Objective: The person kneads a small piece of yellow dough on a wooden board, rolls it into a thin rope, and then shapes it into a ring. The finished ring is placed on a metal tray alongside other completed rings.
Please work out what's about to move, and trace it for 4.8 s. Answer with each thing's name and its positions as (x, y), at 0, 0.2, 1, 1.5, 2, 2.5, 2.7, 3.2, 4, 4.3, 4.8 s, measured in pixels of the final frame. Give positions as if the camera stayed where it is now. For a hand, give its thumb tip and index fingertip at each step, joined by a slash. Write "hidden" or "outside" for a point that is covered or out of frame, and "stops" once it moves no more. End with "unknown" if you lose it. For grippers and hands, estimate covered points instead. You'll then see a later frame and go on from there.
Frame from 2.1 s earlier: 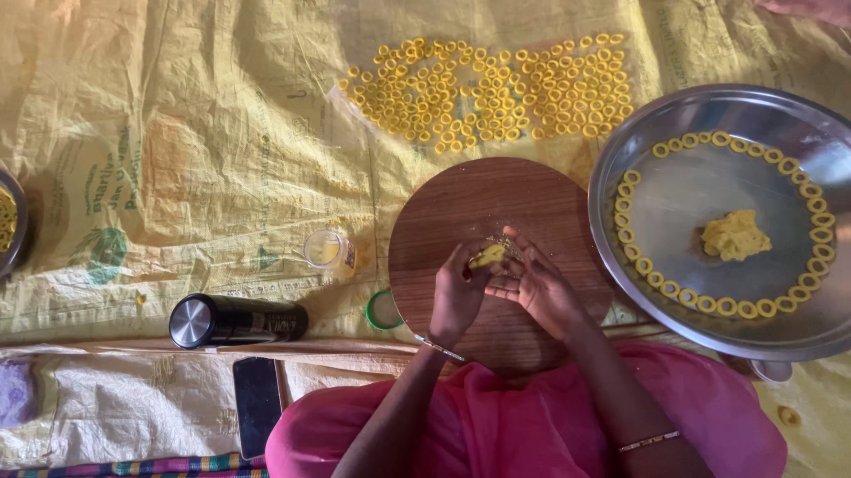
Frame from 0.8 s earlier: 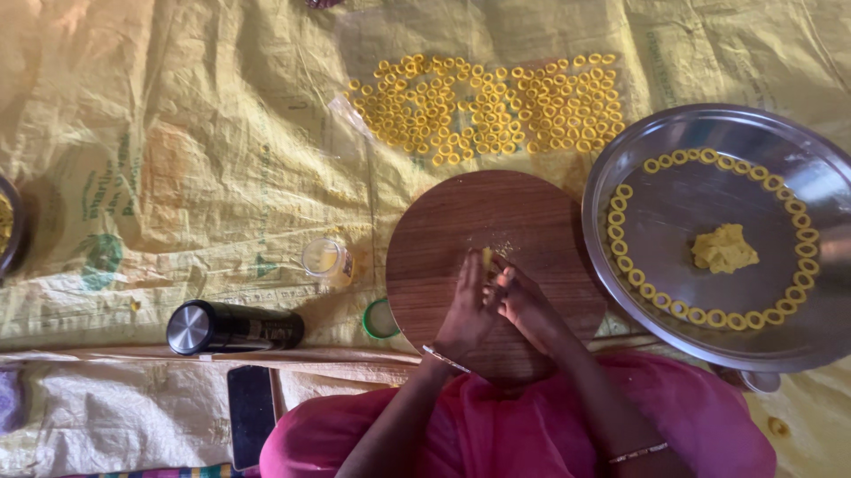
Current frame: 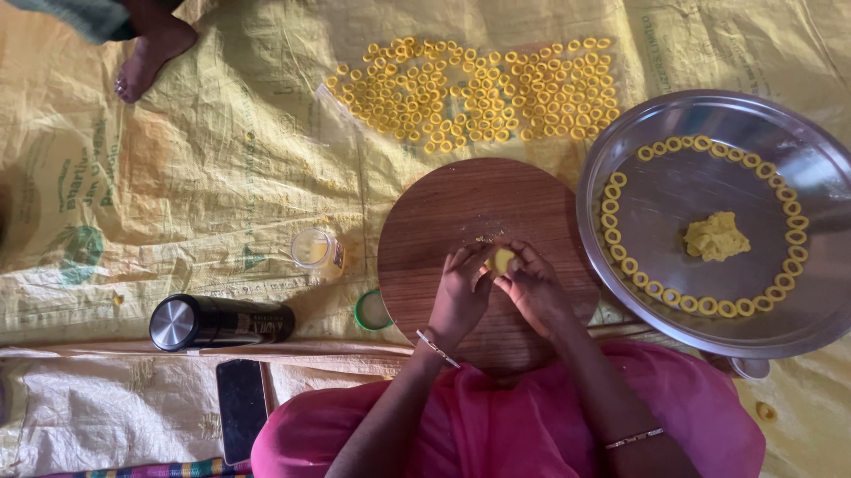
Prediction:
small piece of yellow dough: (503, 260) (498, 260) (513, 266) (533, 268) (485, 257) (462, 246) (446, 240) (472, 253) (535, 256) (499, 260) (488, 267)
left hand: (490, 274)/(493, 244) (487, 277)/(491, 248) (477, 259)/(467, 238) (497, 278)/(501, 248) (475, 277)/(477, 236) (457, 259)/(455, 230) (437, 248)/(430, 222) (485, 257)/(491, 248) (505, 266)/(512, 260) (481, 251)/(491, 256) (506, 274)/(498, 256)
right hand: (508, 268)/(501, 245) (521, 252)/(494, 242) (512, 272)/(511, 245) (524, 271)/(523, 249) (522, 257)/(505, 231) (518, 256)/(493, 238) (526, 252)/(505, 234) (482, 288)/(481, 237) (528, 276)/(527, 241) (528, 249)/(502, 240) (532, 252)/(502, 234)

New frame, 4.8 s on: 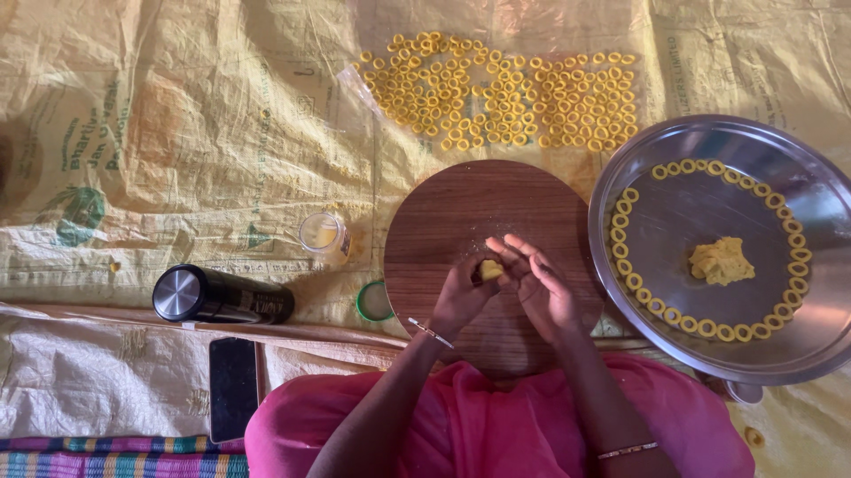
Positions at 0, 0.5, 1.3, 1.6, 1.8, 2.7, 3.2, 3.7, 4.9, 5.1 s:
small piece of yellow dough: (489, 270) (476, 258) (511, 262) (518, 264) (533, 272) (494, 248) (485, 260) (501, 269) (528, 268) (510, 264)
left hand: (507, 278)/(501, 259) (487, 259)/(484, 248) (492, 274)/(509, 245) (493, 281)/(507, 251) (492, 277)/(505, 251) (498, 260)/(496, 259) (483, 258)/(480, 250) (488, 271)/(489, 258) (503, 291)/(502, 250) (506, 292)/(496, 237)
right hand: (538, 259)/(509, 238) (535, 258)/(511, 242) (518, 265)/(514, 244) (515, 271)/(516, 252) (525, 274)/(530, 262) (541, 254)/(521, 227) (526, 256)/(502, 232) (508, 287)/(497, 245) (530, 264)/(527, 256) (539, 256)/(528, 229)

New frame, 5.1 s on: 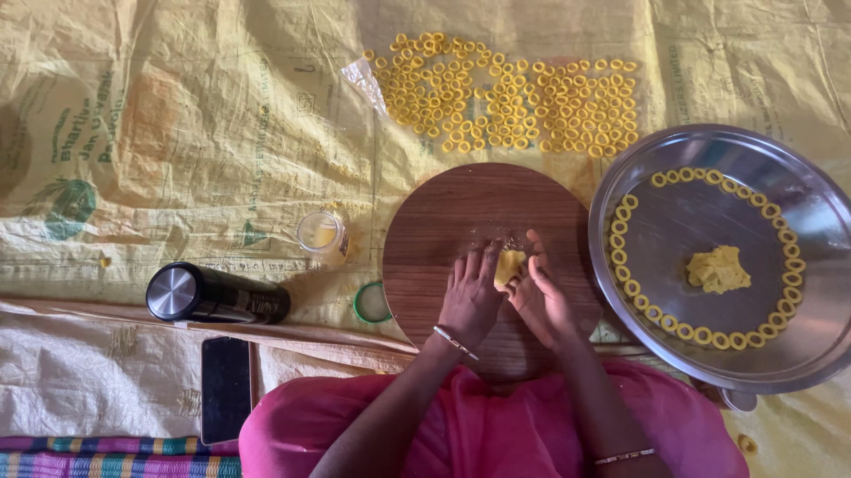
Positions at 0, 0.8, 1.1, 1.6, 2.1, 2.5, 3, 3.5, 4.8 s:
small piece of yellow dough: (508, 267) (492, 259) (475, 251) (462, 256) (507, 264) (522, 267) (527, 262) (533, 270) (552, 286)
left hand: (503, 295)/(495, 240) (478, 280)/(488, 249) (470, 264)/(478, 233) (471, 252)/(467, 246) (490, 257)/(490, 259) (496, 260)/(501, 261) (498, 261)/(505, 253) (496, 253)/(500, 248) (495, 239)/(502, 229)
right hand: (537, 260)/(526, 232) (540, 261)/(508, 238) (537, 261)/(503, 239) (485, 281)/(494, 238) (500, 276)/(502, 241) (524, 270)/(518, 256) (545, 251)/(530, 246) (530, 270)/(527, 251) (519, 325)/(520, 284)

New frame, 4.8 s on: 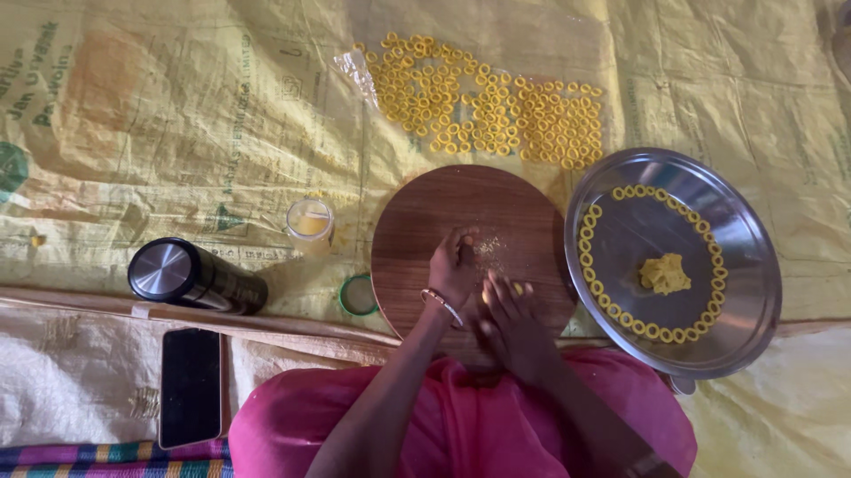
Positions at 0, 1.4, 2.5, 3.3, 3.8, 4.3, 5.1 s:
small piece of yellow dough: (519, 288) (485, 287) (484, 267) (505, 287) (502, 270) (510, 279) (470, 263)
left hand: (468, 241)/(474, 232) (471, 263)/(471, 248) (470, 260)/(481, 251) (504, 310)/(499, 297) (477, 296)/(485, 279) (474, 282)/(485, 272) (476, 274)/(471, 257)
right hand: (486, 325)/(488, 286) (493, 293)/(490, 273) (499, 275)/(490, 258) (509, 274)/(505, 271) (490, 274)/(499, 256) (506, 282)/(508, 261) (494, 274)/(495, 247)

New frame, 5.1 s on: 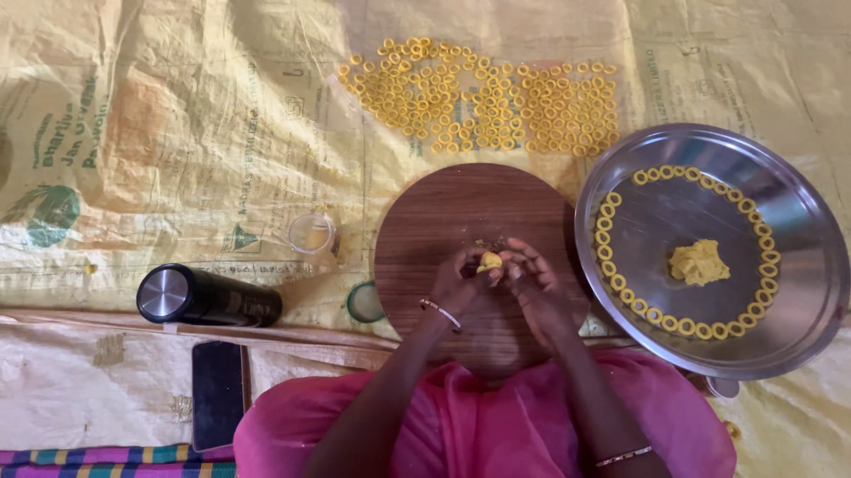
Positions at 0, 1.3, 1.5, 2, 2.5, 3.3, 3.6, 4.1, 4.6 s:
small piece of yellow dough: (489, 262) (515, 269) (486, 254) (476, 254) (479, 261) (492, 274) (502, 264) (501, 260) (520, 273)
left hand: (497, 273)/(492, 255) (514, 284)/(511, 256) (496, 267)/(479, 235) (488, 263)/(474, 244) (474, 259)/(477, 256) (489, 254)/(495, 260) (481, 254)/(495, 261) (500, 279)/(493, 252) (505, 283)/(501, 274)
right hand: (513, 271)/(514, 243) (518, 269)/(511, 257) (499, 281)/(494, 248) (507, 273)/(517, 234) (491, 287)/(494, 246) (494, 292)/(498, 245) (513, 271)/(513, 243) (508, 275)/(504, 245) (515, 287)/(517, 259)

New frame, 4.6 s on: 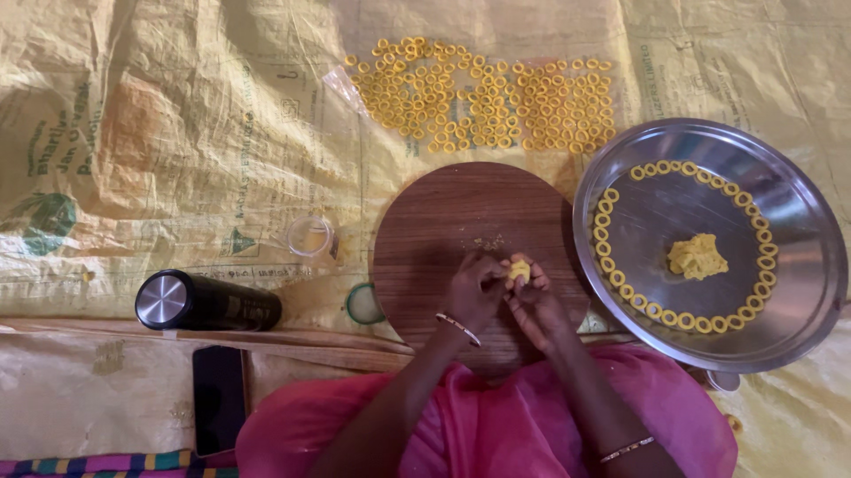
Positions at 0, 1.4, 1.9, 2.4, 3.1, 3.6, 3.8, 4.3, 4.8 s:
small piece of yellow dough: (519, 271) (488, 264) (474, 260) (482, 268) (507, 273) (533, 277) (542, 277) (507, 262) (527, 256)
left hand: (504, 281)/(500, 272) (502, 274)/(489, 246) (482, 252)/(475, 253) (484, 262)/(484, 275) (497, 259)/(485, 275) (477, 242)/(474, 244) (477, 246)/(472, 247) (468, 241)/(468, 247) (473, 250)/(477, 250)
right hand: (515, 285)/(516, 257) (537, 256)/(514, 231) (516, 261)/(498, 238) (491, 292)/(486, 243) (502, 277)/(496, 256) (533, 268)/(533, 269) (544, 265)/(541, 268) (533, 255)/(525, 229) (547, 252)/(534, 239)

